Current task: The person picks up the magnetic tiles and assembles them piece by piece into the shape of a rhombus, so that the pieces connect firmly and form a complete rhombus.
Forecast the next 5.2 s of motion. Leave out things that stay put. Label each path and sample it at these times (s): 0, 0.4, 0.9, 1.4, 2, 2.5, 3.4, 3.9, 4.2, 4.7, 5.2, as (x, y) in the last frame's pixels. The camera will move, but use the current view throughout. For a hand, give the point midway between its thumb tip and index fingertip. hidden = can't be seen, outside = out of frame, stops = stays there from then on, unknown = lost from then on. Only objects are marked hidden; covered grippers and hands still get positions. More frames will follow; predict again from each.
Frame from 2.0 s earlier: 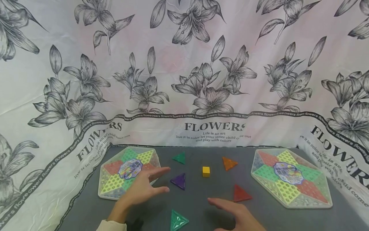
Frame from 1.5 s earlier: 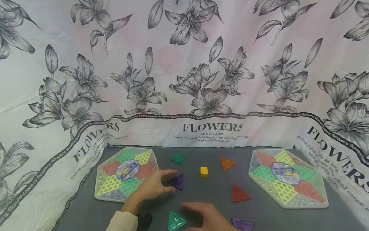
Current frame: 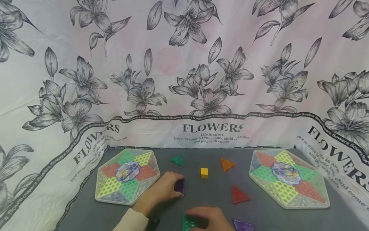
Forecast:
green triangular magnetic tile: (188, 223) (192, 222) (189, 221) (186, 219) (187, 220) (186, 220) (189, 211) stops
purple triangular magnetic tile: (180, 187) (172, 197) (171, 217) (175, 219) (175, 218) (176, 220) (185, 218) (188, 221) stops
left hand: (187, 186) (180, 197) (177, 214) (177, 217) (185, 215) (181, 215) (185, 215) (187, 223) (183, 211) (179, 171) (185, 155)

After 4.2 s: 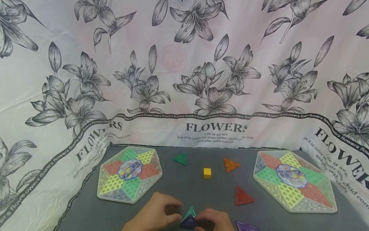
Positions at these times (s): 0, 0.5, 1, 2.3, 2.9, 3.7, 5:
green triangular magnetic tile: (181, 159) (181, 159) (181, 159) (182, 167) (175, 211) (180, 216) (185, 212)
left hand: (186, 211) (182, 171) (188, 155) (188, 166) (183, 211) (182, 211) (192, 214)

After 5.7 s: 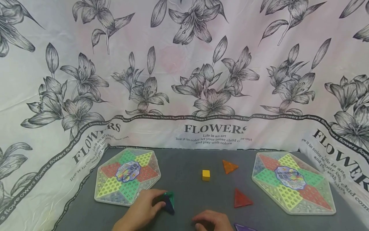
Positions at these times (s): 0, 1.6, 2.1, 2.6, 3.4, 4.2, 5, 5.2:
red triangular magnetic tile: (242, 200) (242, 200) (241, 200) (240, 201) (228, 218) (218, 219) stops
purple triangular magnetic tile: (244, 228) (244, 228) (241, 227) (237, 226) (201, 219) (207, 219) stops
left hand: (172, 199) (241, 228) unknown
right hand: (197, 221) (246, 195) (237, 195) (237, 195) (228, 214) (219, 216) stops

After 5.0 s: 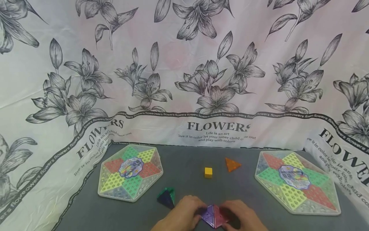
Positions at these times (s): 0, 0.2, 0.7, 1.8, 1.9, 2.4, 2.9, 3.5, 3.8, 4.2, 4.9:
red triangular magnetic tile: (220, 218) (219, 217) (219, 216) (214, 220) stops
orange triangular magnetic tile: (232, 165) (232, 165) (232, 165) (232, 165) (232, 165) (232, 165) (232, 165) (232, 164) (232, 164) (231, 170) (228, 212)
left hand: (207, 211) (207, 211) (207, 213) (212, 223) stops
right hand: (222, 215) (222, 213) (221, 213) (220, 220) (220, 222) (222, 217) (236, 172) (233, 162) (232, 163) (231, 170) (230, 209)

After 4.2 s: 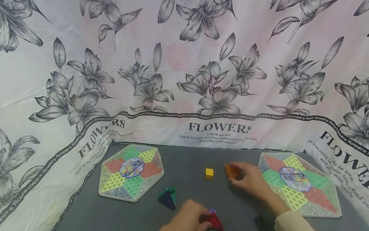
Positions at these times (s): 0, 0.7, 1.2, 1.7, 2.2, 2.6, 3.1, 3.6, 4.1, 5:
green triangular magnetic tile: (173, 195) (173, 195) (173, 195) (173, 195) (173, 195) (173, 195) (173, 195) (173, 195) (173, 195) (204, 210)
purple triangular magnetic tile: (167, 200) (167, 200) (167, 200) (167, 200) (167, 200) (167, 200) (167, 200) (167, 200) (169, 200) (201, 215)
green triangular magnetic tile: (168, 191) (168, 191) (168, 191) (168, 191) (168, 191) (168, 191) (168, 191) (168, 191) (168, 190) (200, 204)
red triangular magnetic tile: (214, 221) (214, 221) (214, 221) (214, 221) (215, 221) (213, 221) (216, 221) (231, 224) (231, 223) (222, 221)
purple triangular magnetic tile: (212, 211) (212, 211) (211, 211) (212, 211) (212, 211) (211, 211) (219, 215) (226, 218) (226, 218) (218, 216)
orange triangular magnetic tile: (232, 171) (229, 213) (223, 216) (223, 216) (221, 213) (218, 217) (221, 215) (235, 216) (234, 216) (226, 214)
left hand: (214, 222) (214, 222) (214, 221) (214, 221) (215, 222) (215, 221) (219, 223) (187, 190) (173, 191) (205, 209)
right hand: (232, 171) (231, 210) (227, 211) (229, 213) (223, 210) (219, 215) (221, 214) (238, 216) (239, 216) (229, 215)

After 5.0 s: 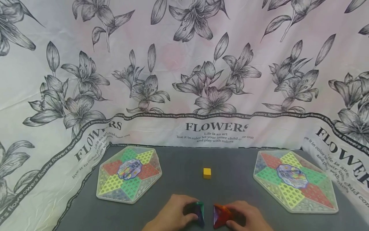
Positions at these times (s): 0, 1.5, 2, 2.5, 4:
green triangular magnetic tile: (202, 209) (202, 207) (202, 206) (201, 205) (199, 198)
orange triangular magnetic tile: (224, 213) (211, 215) (212, 213) (212, 212) (209, 205)
right hand: (227, 214) (218, 208) (218, 205) (219, 206) (216, 197)

